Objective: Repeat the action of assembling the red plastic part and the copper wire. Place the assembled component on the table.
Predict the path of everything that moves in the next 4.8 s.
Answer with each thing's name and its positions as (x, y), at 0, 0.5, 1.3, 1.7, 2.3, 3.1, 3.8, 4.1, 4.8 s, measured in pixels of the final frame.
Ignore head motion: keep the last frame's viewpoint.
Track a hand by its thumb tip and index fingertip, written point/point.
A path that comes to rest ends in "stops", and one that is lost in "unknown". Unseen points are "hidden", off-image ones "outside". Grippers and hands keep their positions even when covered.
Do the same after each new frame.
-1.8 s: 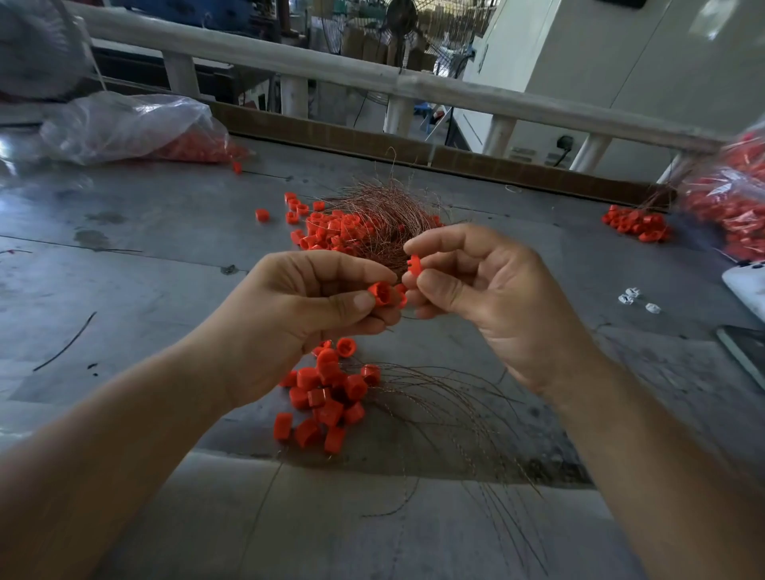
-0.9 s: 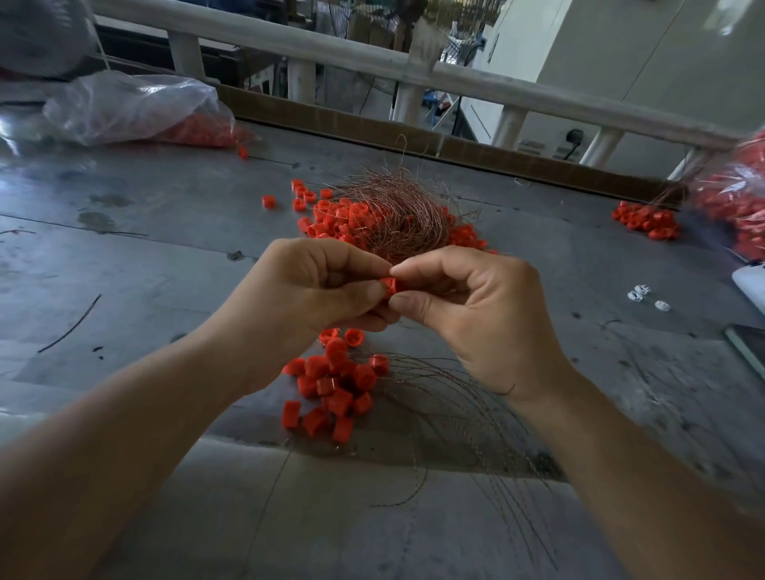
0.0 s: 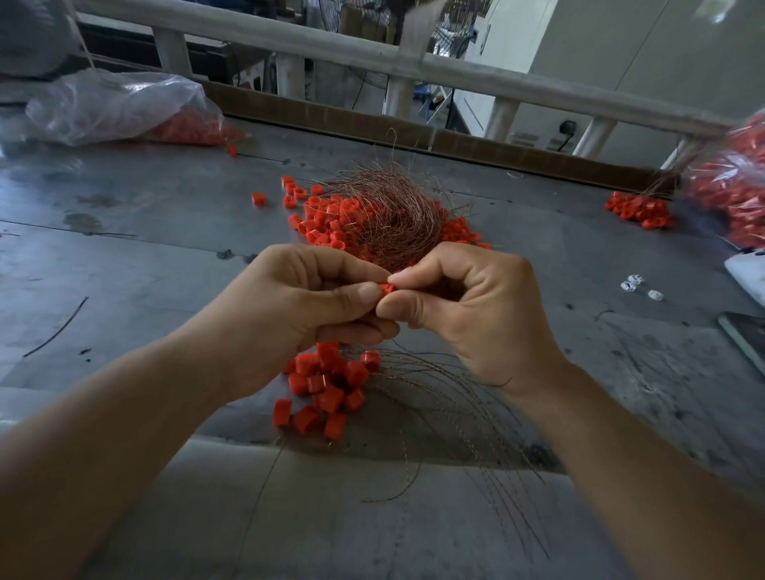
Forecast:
red plastic cap: (386, 288) (383, 288) (379, 287) (342, 281) (314, 303) (323, 317) stops
thin copper wire: (497, 384) hidden hidden (383, 284) (372, 310) hidden hidden hidden hidden
left hand: (377, 305)/(407, 293) (400, 300)/(410, 245) (397, 300)/(407, 243) (353, 271)/(379, 217) (320, 267)/(353, 270) (316, 246)/(325, 226) (330, 264)/(332, 246) (337, 250)/(338, 249) (299, 155)/(304, 151)
right hand: (372, 302)/(380, 279) (360, 302)/(365, 306) (341, 337)/(345, 273) (381, 287)/(373, 284) (383, 312)/(382, 316) (406, 288)/(416, 304) (412, 287)/(422, 304) (410, 287)/(421, 303) (413, 280)/(425, 293)

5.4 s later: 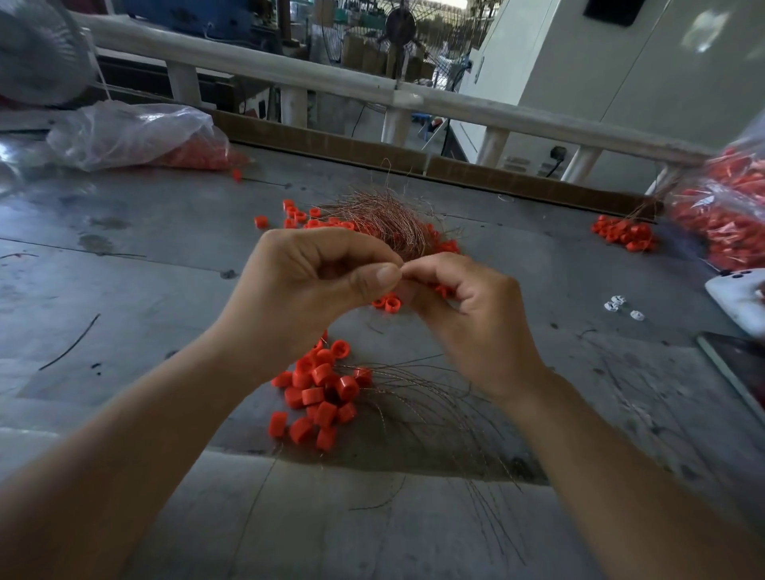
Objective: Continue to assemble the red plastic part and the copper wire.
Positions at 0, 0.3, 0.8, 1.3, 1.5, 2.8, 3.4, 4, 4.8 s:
red plastic cap: hidden (385, 271) (391, 277) (390, 275) (391, 279) (397, 269) (401, 275) (393, 270) (393, 287)
thin copper wire: (400, 273) (429, 264) (414, 267) (408, 276) (404, 277) (417, 280) (420, 289) (415, 317) (420, 329)
left hand: (407, 277)/(410, 265) (388, 293)/(397, 264) (389, 309)/(406, 275) (395, 307)/(407, 271) (400, 313)/(400, 275) (382, 291)/(412, 259) (391, 294)/(418, 271) (380, 291)/(409, 271) (386, 304)/(415, 278)
right hand: (390, 280)/(381, 268) (434, 247)/(433, 225) (416, 267)/(419, 262) (408, 266)/(420, 275) (403, 269)/(413, 280) (421, 280)/(409, 275) (398, 303)/(428, 280) (449, 286)/(439, 268) (431, 270)/(419, 265)

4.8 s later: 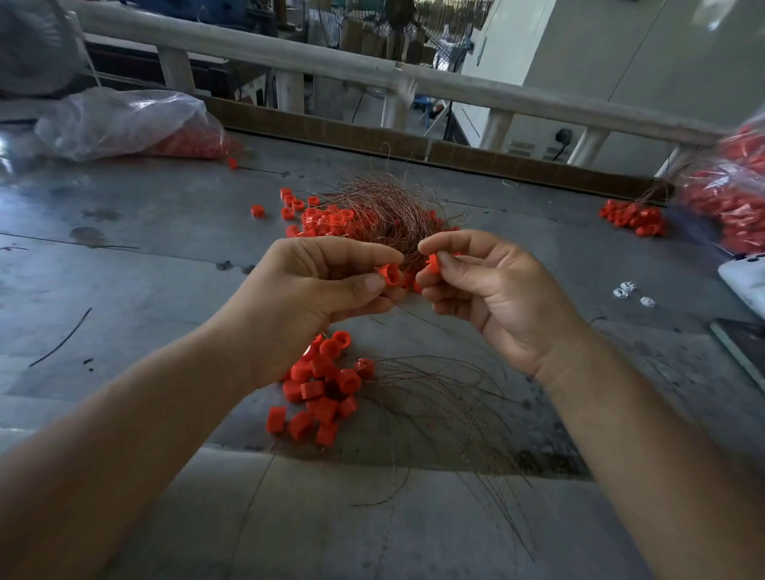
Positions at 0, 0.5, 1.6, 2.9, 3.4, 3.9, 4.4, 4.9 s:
red plastic cap: (390, 274) (385, 277) (383, 288) (394, 295) (388, 292) (383, 289) (324, 269) (309, 338)
red plastic insert: (433, 263) (401, 273) (391, 287) hidden hidden hidden hidden hidden
thin copper wire: (418, 317) (416, 318) (412, 334) hidden hidden hidden (386, 286) (371, 349)
left hand: (382, 291)/(412, 263) (379, 295)/(401, 273) (384, 305)/(409, 285) (394, 290)/(409, 271) (410, 326)/(423, 247) (378, 290)/(395, 245) (335, 279)/(363, 222) (286, 264)/(315, 243)
right hand: (430, 255)/(417, 250) (387, 291)/(390, 259) (377, 300)/(381, 273) (371, 301)/(365, 296) (374, 320)/(373, 321) (345, 324)/(353, 279) (392, 294)/(394, 299) (372, 345)/(373, 347)

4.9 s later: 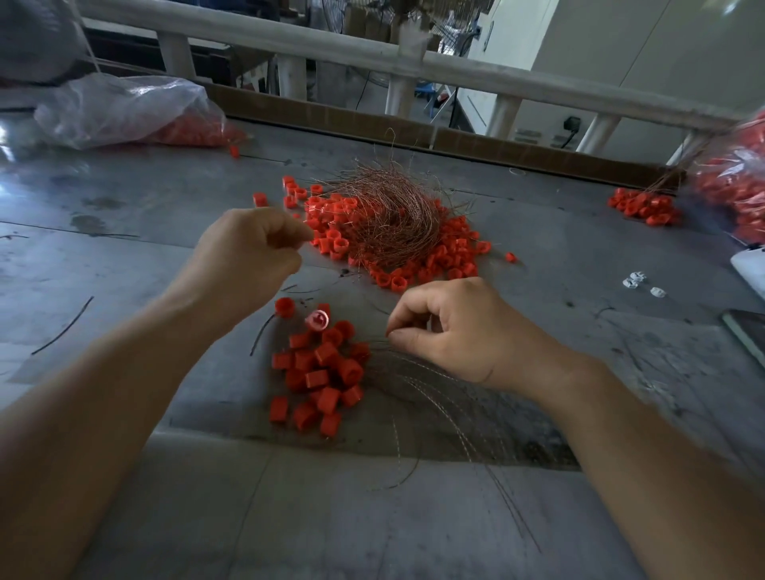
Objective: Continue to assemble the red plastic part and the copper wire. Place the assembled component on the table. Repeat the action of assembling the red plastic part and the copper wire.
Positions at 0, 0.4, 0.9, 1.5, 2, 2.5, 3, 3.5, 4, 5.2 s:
red plastic cap: (285, 307) hidden hidden hidden hidden hidden hidden hidden (380, 252) (387, 264)
thin copper wire: hidden hidden hidden (378, 311) (364, 283) (396, 290) (410, 267) (397, 282) (423, 244) (400, 274)
left hand: (290, 253)/(319, 232) (326, 262)/(338, 217) (310, 259)/(334, 245) (357, 294)/(351, 294) (367, 276)/(346, 280) (419, 318)/(411, 294) (380, 289)/(393, 274) (394, 309)/(415, 279) (369, 284)/(397, 249) (402, 300)/(397, 257)
right hand: (378, 336)/(379, 338) (388, 303)/(403, 313) (392, 301)/(399, 310) (391, 305)/(402, 314) (391, 307)/(403, 317) (379, 293)/(370, 275) (432, 249)/(431, 259) (397, 282)/(391, 278) (424, 246)/(426, 240) (390, 277)/(397, 282)

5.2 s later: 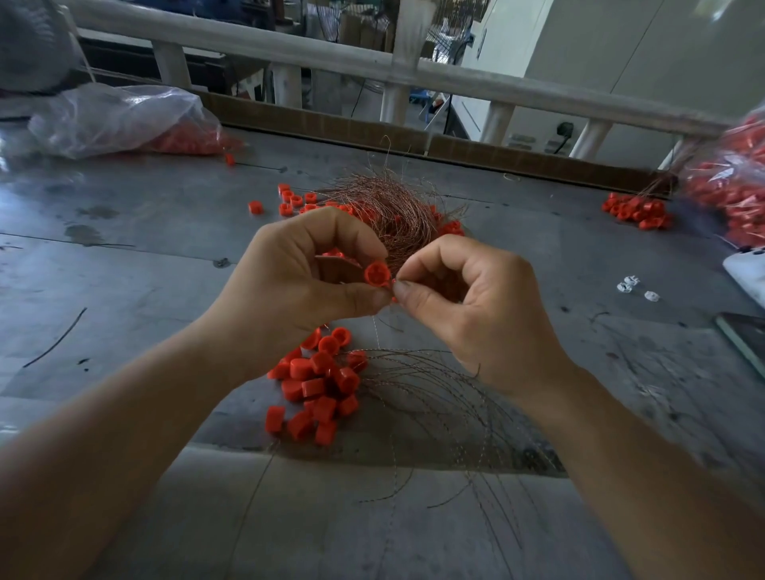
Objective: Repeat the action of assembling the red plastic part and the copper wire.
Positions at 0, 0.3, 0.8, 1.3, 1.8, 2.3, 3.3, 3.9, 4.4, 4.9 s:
red plastic cap: (378, 274) (392, 263) (388, 265) (386, 260) (386, 262) (382, 259) (384, 266) (386, 269) (384, 275) (385, 278)
red plastic insert: hidden hidden hidden hidden hidden hidden hidden (458, 266) (426, 259) (428, 258)
thin copper wire: (392, 282) (408, 270) (406, 273) (411, 284) (417, 305) (413, 298) (415, 297) (416, 298) (398, 321) (396, 324)
left hand: (393, 309)/(389, 266) (392, 295)/(407, 257) (371, 289)/(405, 262) (374, 286)/(405, 255) (373, 287)/(401, 261) (371, 285)/(397, 259) (370, 288)/(397, 263) (375, 291)/(402, 267) stops
right hand: (382, 286)/(389, 290) (397, 276)/(405, 282) (394, 278)/(401, 281) (407, 280)/(421, 253) (444, 253)/(457, 242) (450, 270)/(446, 262) (444, 285)/(439, 275) (456, 260)/(455, 257) (427, 261)/(414, 253) (421, 258)/(411, 246)

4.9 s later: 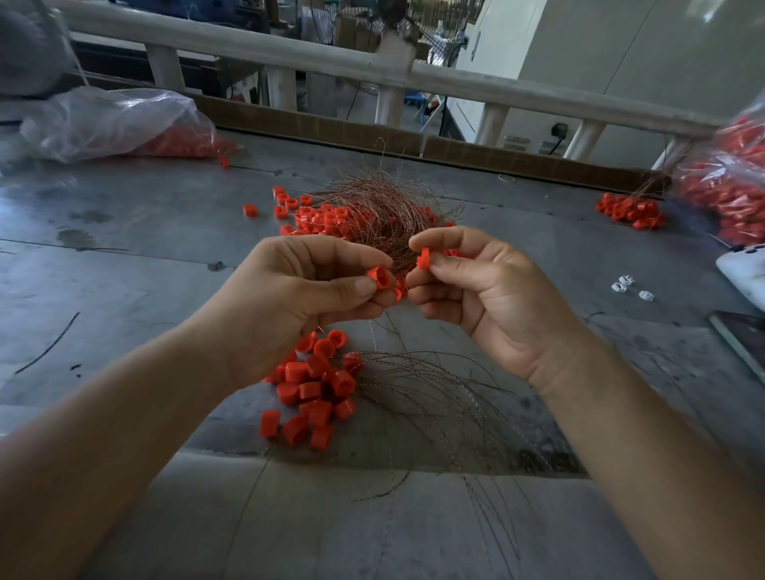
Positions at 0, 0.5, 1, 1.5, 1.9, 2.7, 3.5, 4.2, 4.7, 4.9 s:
red plastic cap: (380, 279) (377, 276) (372, 277) (375, 281) (376, 288) (381, 290) (381, 312) (326, 251) hidden hidden
red plastic insert: (423, 258) (406, 262) (380, 277) hidden hidden hidden hidden hidden hidden hidden
thin copper wire: (392, 324) (386, 322) (385, 331) (386, 335) (387, 340) (388, 344) (382, 303) (377, 268) (370, 321) (370, 336)
left hand: (370, 297)/(398, 273) (371, 293)/(396, 265) (371, 296)/(385, 269) (371, 296)/(386, 270) (376, 307)/(395, 278) (379, 308)/(403, 287) (411, 344)/(419, 233) (343, 264)/(362, 203) (329, 326)/(332, 315) (353, 328)/(347, 320)
right hand: (417, 258)/(406, 247) (407, 265)/(397, 246) (369, 293)/(371, 260) (373, 289)/(372, 252) (375, 300)/(374, 271) (375, 302)/(374, 270) (371, 318)/(360, 314) (385, 276)/(383, 280) (379, 320)/(380, 326) (373, 345)/(375, 342)

